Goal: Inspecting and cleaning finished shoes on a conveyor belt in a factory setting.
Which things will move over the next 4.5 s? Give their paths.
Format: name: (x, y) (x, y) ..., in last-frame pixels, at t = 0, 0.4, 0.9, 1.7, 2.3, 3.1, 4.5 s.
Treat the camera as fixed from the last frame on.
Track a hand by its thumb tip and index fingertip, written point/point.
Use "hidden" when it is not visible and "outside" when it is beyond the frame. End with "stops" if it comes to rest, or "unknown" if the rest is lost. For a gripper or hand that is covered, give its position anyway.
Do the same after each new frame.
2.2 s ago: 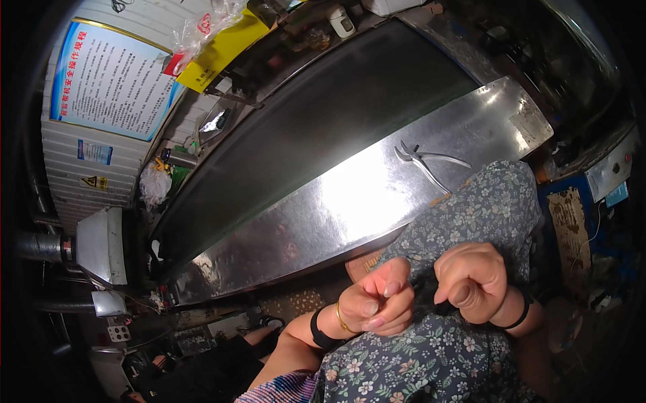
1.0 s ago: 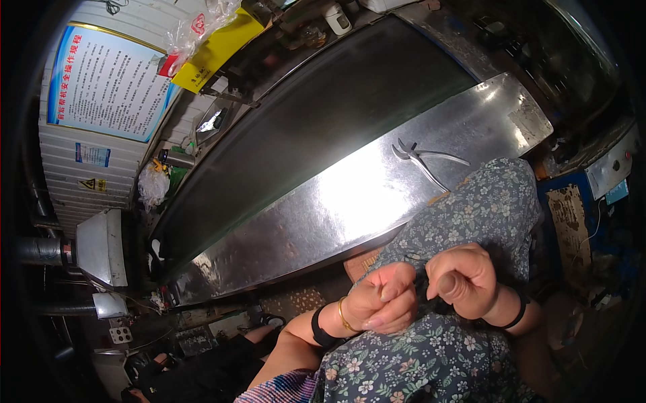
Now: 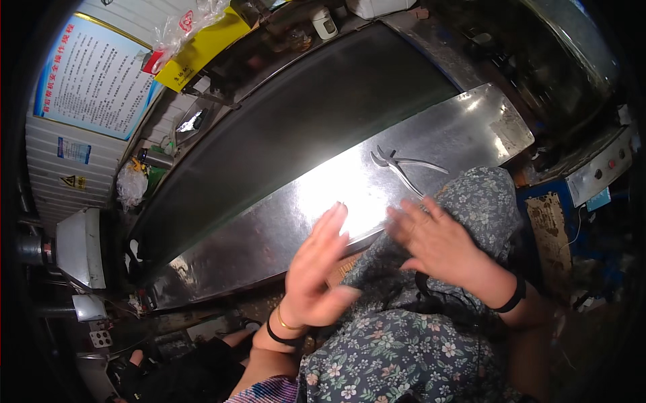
black leather shoe with white insole: hidden hidden hidden (213, 265) (247, 218) (330, 194) (338, 92)
left hand: (355, 285)/(366, 232) (448, 244)/(441, 220) (434, 213)/(411, 187) (333, 241)/(316, 211) (307, 268)/(293, 231) (305, 208)/(288, 188) (355, 204)/(340, 184)
right hand: (407, 264)/(390, 222) (389, 280)/(367, 247) (406, 249)/(373, 239) (466, 211)/(466, 197) (464, 206)/(465, 196) (420, 218)/(420, 198) (388, 113)/(389, 85)

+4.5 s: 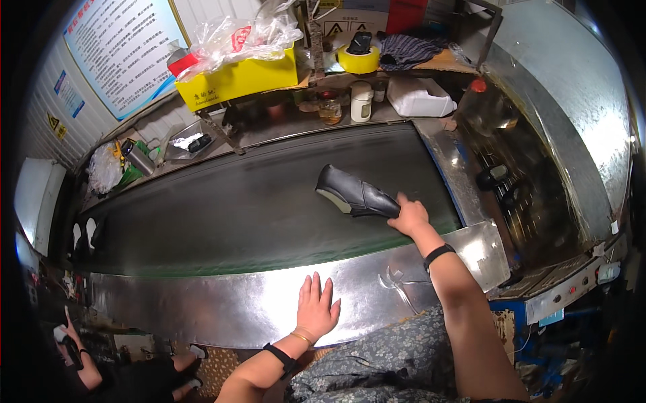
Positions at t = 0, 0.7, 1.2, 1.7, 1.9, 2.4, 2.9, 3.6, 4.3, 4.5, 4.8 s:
black leather shoe with white insole: (357, 194) (462, 357) (479, 401) (483, 389) (476, 379) (455, 373) (457, 370) (451, 357) (461, 373) stops
left hand: (336, 303)/(328, 282) (444, 285)/(462, 289) (476, 386)/(504, 338) (469, 364)/(492, 329) (467, 353)/(486, 316) (464, 347)/(469, 317) (465, 339)/(469, 311) (449, 324)/(451, 318) (486, 322)/(487, 320) (484, 332)/(490, 323) (480, 331)/(486, 323)
right hand: (391, 224)/(400, 196) (453, 396)/(484, 361) (481, 375)/(500, 339) (484, 358)/(497, 336) (482, 343)/(493, 322) (474, 350)/(454, 339) (469, 355)/(451, 352) (443, 357)/(459, 340) (495, 345)/(485, 330) (488, 327)/(480, 317) (492, 330)/(481, 320)

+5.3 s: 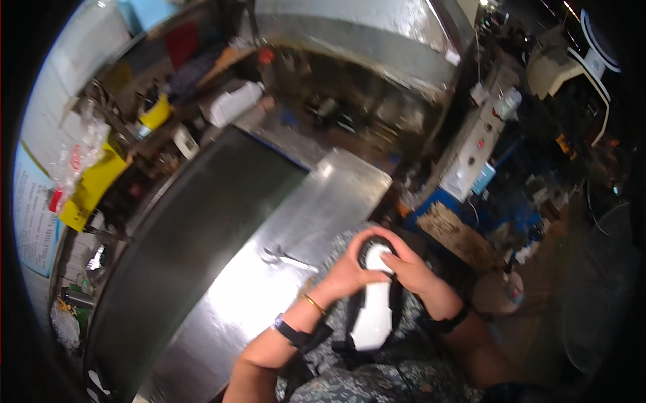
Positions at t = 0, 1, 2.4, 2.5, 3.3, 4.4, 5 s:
black leather shoe with white insole: (374, 296) (408, 149) hidden hidden hidden (364, 131) (364, 131)
black leather shoe with white insole: hidden hidden hidden hidden (158, 321) (155, 282) (391, 302)
left hand: (390, 278)/(377, 230) (309, 271)/(297, 249) (312, 267)/(298, 242) (313, 267)/(299, 242) (313, 267)/(300, 242) (169, 305)/(156, 301) (369, 325)/(364, 278)
right hand: (384, 257)/(376, 231) (428, 148)/(424, 147) (331, 206)/(328, 190) (331, 206)/(328, 190) (341, 204)/(332, 189) (420, 251)/(420, 252) (391, 345)/(392, 278)

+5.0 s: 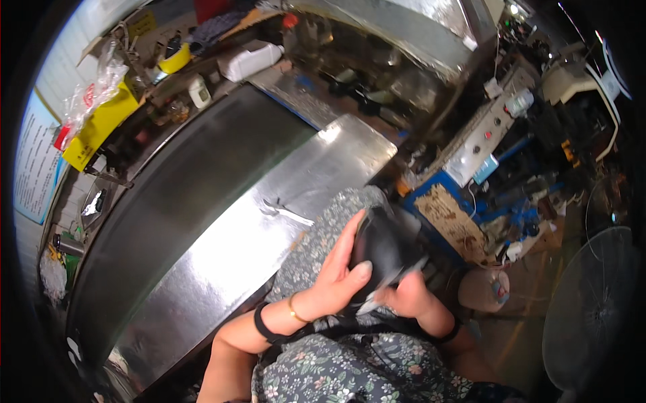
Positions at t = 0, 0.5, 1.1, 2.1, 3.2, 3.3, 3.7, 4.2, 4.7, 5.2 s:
metal lasting pliers: (285, 211) (285, 211) (285, 211) (285, 211) (285, 211) (285, 211) (285, 211) (283, 210) (287, 200) (282, 237)
black leather shoe with white insole: (387, 252) (391, 326) (373, 259) (365, 249) (363, 249) (365, 248) (363, 246) (261, 279) (276, 288) (277, 287)
left hand: (362, 272)/(361, 226) (407, 322)/(401, 272) (367, 214)/(387, 216) (368, 223)/(371, 212) (374, 259)/(360, 198) (373, 255)/(358, 197) (371, 263)/(338, 202) (265, 282)/(257, 257) (283, 306)/(261, 282) (287, 301)/(265, 282)
right hand: (382, 299)/(388, 232) (401, 346)/(380, 298) (413, 220)/(377, 204) (371, 214)/(355, 202) (360, 236)/(366, 199) (363, 236)/(366, 198) (366, 231)/(363, 198) (285, 219)/(289, 194) (290, 204)/(293, 211) (303, 245)/(310, 247)

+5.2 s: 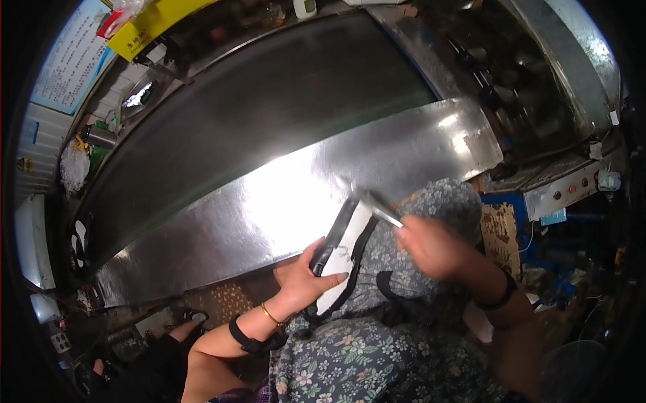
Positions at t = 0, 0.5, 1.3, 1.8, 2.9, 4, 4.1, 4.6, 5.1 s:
metal lasting pliers: (376, 206) (378, 206) (379, 220) (395, 166) (394, 161) stops
black leather shoe with white insole: (342, 254) (345, 254) (342, 256) (334, 254) (484, 82) (543, 73) stops
left hand: (348, 275)/(327, 239) (345, 276)/(327, 241) (340, 276)/(326, 245) (329, 278)/(322, 250) (373, 168)/(373, 145) (372, 166)/(372, 142) (373, 164)/(373, 141) (373, 166)/(373, 142) (369, 160)/(368, 136)
right hand: (404, 233)/(407, 235) (401, 227)/(404, 232) (391, 245)/(393, 250) (404, 205)/(408, 212) (477, 84)/(495, 82) (550, 178)/(508, 91) (540, 205)/(491, 105) outside unknown

